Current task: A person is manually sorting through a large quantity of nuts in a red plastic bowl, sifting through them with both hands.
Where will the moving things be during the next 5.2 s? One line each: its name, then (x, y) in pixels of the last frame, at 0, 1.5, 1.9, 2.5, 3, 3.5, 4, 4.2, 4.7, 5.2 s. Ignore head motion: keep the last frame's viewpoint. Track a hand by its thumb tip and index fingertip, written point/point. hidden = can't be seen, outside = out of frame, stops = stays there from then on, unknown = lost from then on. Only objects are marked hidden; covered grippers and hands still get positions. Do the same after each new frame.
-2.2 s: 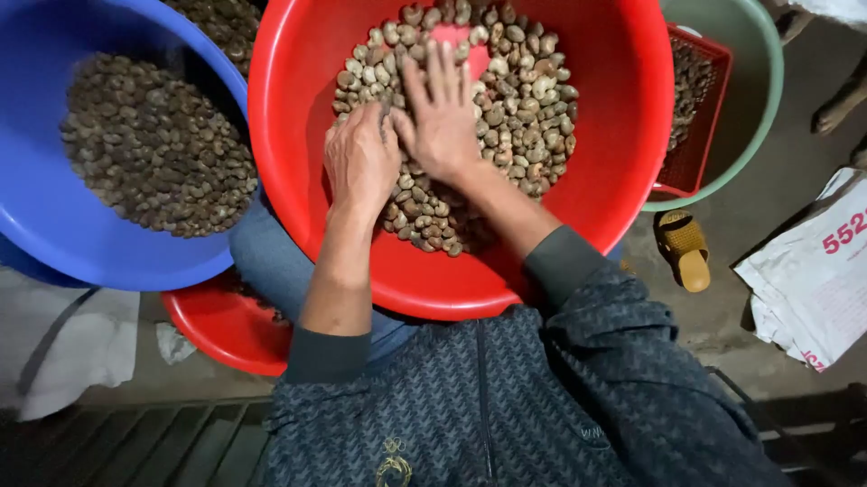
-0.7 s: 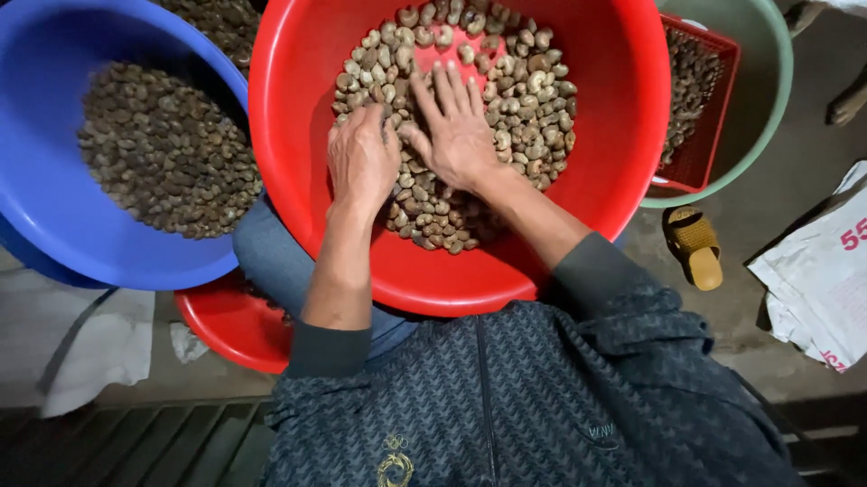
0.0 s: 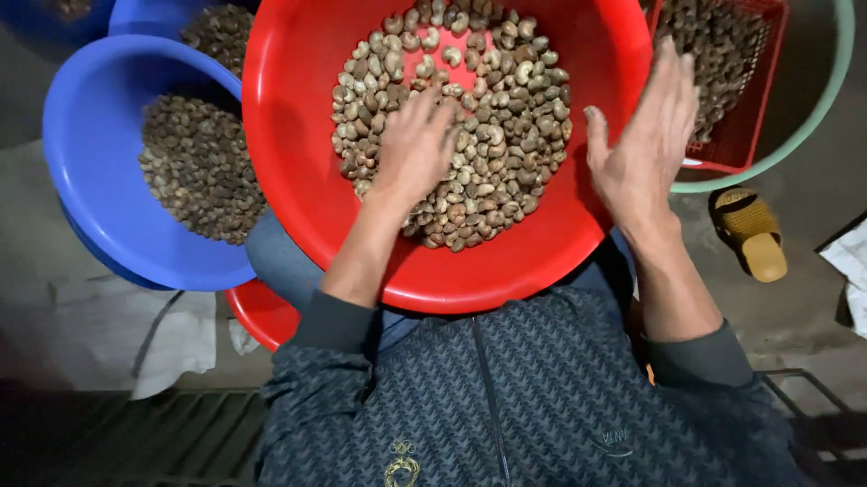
pile of pale cashew nuts: (454, 122) (456, 135) (456, 134) (439, 133) (439, 124) stops
left hand: (454, 131)/(453, 100) (449, 121)/(438, 84) (455, 127)/(445, 83) (375, 144)/(366, 127) (361, 139)/(366, 127) (353, 133)/(359, 122) (378, 136)/(373, 113) (363, 140)/(364, 114) stops

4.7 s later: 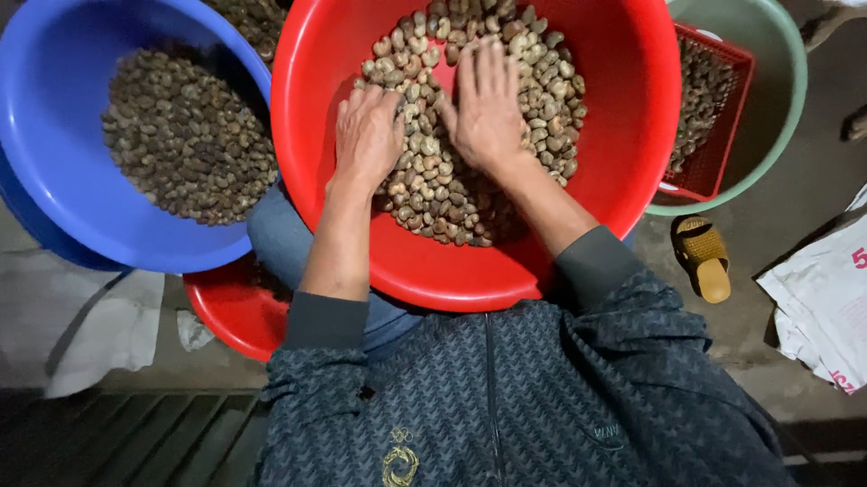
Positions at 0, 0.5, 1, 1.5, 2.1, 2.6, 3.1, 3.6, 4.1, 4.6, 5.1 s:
left hand: (395, 122)/(396, 99) (394, 121)/(395, 99) (399, 121)/(402, 99) (434, 120)/(434, 78) (398, 93)/(392, 63) (400, 84)/(402, 58) (407, 87)/(406, 63) (406, 85)/(405, 66) (408, 85)/(406, 65) (404, 84)/(402, 66) (387, 73)/(388, 56)
right hand: (436, 100)/(464, 49) (426, 181)/(425, 140) (453, 104)/(452, 85) (447, 101)/(444, 96) (451, 108)/(443, 91) (442, 94)/(436, 74) (449, 95)/(448, 76) (437, 100)/(470, 47) (438, 109)/(460, 58) (405, 109)/(419, 56) (369, 143)/(379, 99)

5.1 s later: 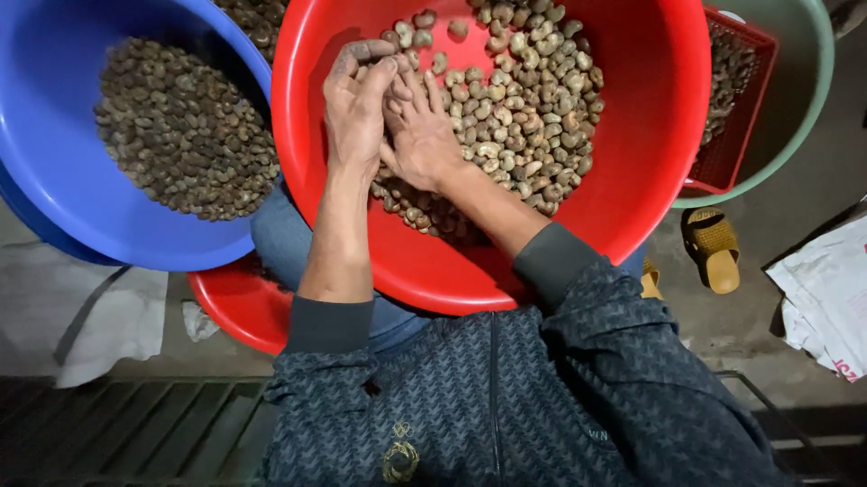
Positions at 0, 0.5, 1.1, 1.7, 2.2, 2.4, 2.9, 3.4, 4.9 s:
pile of pale cashew nuts: (488, 119) (486, 118) (484, 120) (488, 121) (491, 120) (495, 120) (537, 128) (537, 128) (480, 123)
left hand: (392, 68)/(393, 49) (391, 65)/(394, 42) (386, 65)/(390, 45) (393, 64)/(399, 47) (396, 69)/(400, 53) (399, 69)/(402, 53) (419, 94)/(420, 75) (442, 160)/(445, 142) (394, 209)/(390, 191)
right hand: (372, 139)/(382, 92) (413, 92)/(437, 40) (398, 144)/(408, 86) (407, 156)/(412, 100) (431, 193)/(444, 132) (435, 206)/(441, 144) (684, 167)/(776, 134) (696, 108)/(761, 38) (435, 172)/(434, 118)

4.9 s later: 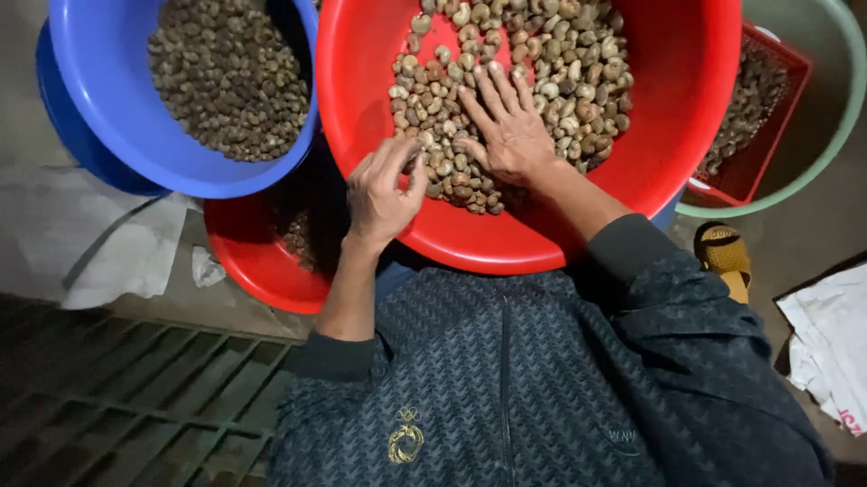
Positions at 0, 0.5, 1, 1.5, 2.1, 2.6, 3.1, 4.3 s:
pile of pale cashew nuts: (509, 95) (509, 90) (509, 89) (513, 92) (517, 89) (516, 87) (522, 89) (524, 108)
left hand: (417, 159)/(415, 139) (413, 157)/(411, 138) (414, 159)/(411, 142) (417, 156)/(413, 137) (421, 158)/(419, 140) (423, 162)/(421, 142) (426, 158)/(424, 139) (446, 171)/(453, 155)
right hand: (460, 138)/(464, 85) (428, 160)/(428, 101) (411, 129)/(426, 73) (439, 61)/(458, 4) (426, 101)/(433, 60) (420, 76)/(431, 22) (440, 58)/(459, 2) (504, 209)/(501, 164)

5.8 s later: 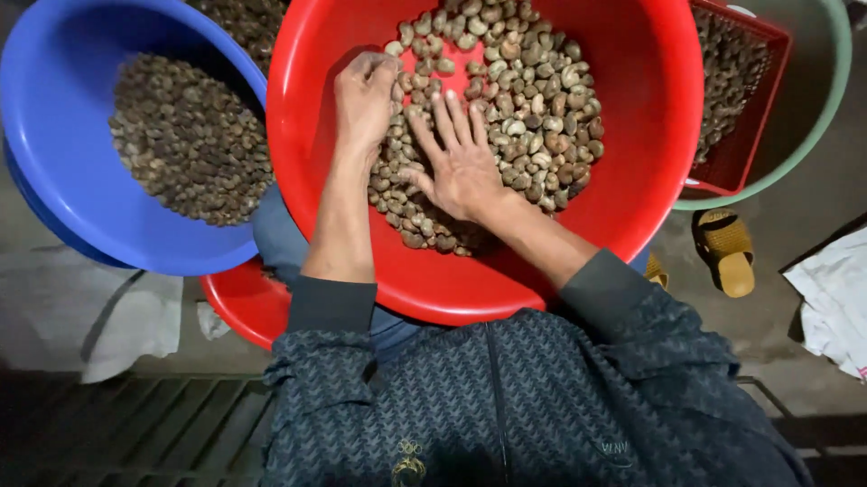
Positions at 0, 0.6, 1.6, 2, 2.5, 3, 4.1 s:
left hand: (392, 67)/(400, 63) (397, 68)/(398, 59) (396, 63)/(397, 58) (413, 88)/(402, 63) (436, 117)/(417, 81) (405, 89)/(400, 66) (431, 110)/(429, 93)
right hand: (403, 166)/(418, 107) (398, 96)/(420, 34) (400, 156)/(415, 97) (424, 157)/(447, 97) (437, 198)/(448, 139) (458, 135)/(449, 97) (427, 189)/(425, 141)

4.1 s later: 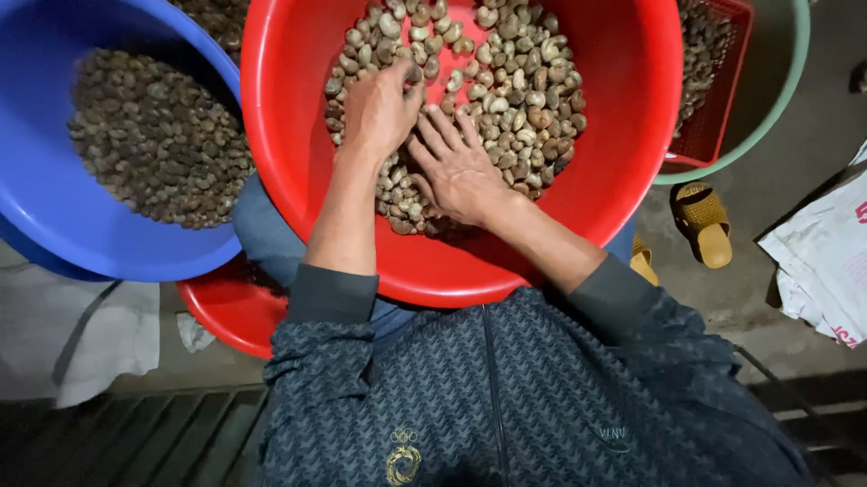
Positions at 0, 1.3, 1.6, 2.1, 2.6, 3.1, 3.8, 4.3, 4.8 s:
left hand: (415, 94)/(412, 76) (414, 107)/(406, 98) (421, 63)/(436, 87) (376, 51)/(388, 43) (377, 42)/(383, 39) (394, 64)/(400, 52) (395, 58)/(402, 57) (396, 131)/(397, 136) (382, 84)/(367, 71)
right hand: (415, 176)/(409, 127) (467, 75)/(460, 66) (450, 80)/(448, 68) (412, 129)/(409, 113) (418, 119)/(421, 116) (427, 108)/(425, 98) (417, 198)/(422, 139) (433, 217)/(430, 162) (420, 135)/(419, 124)

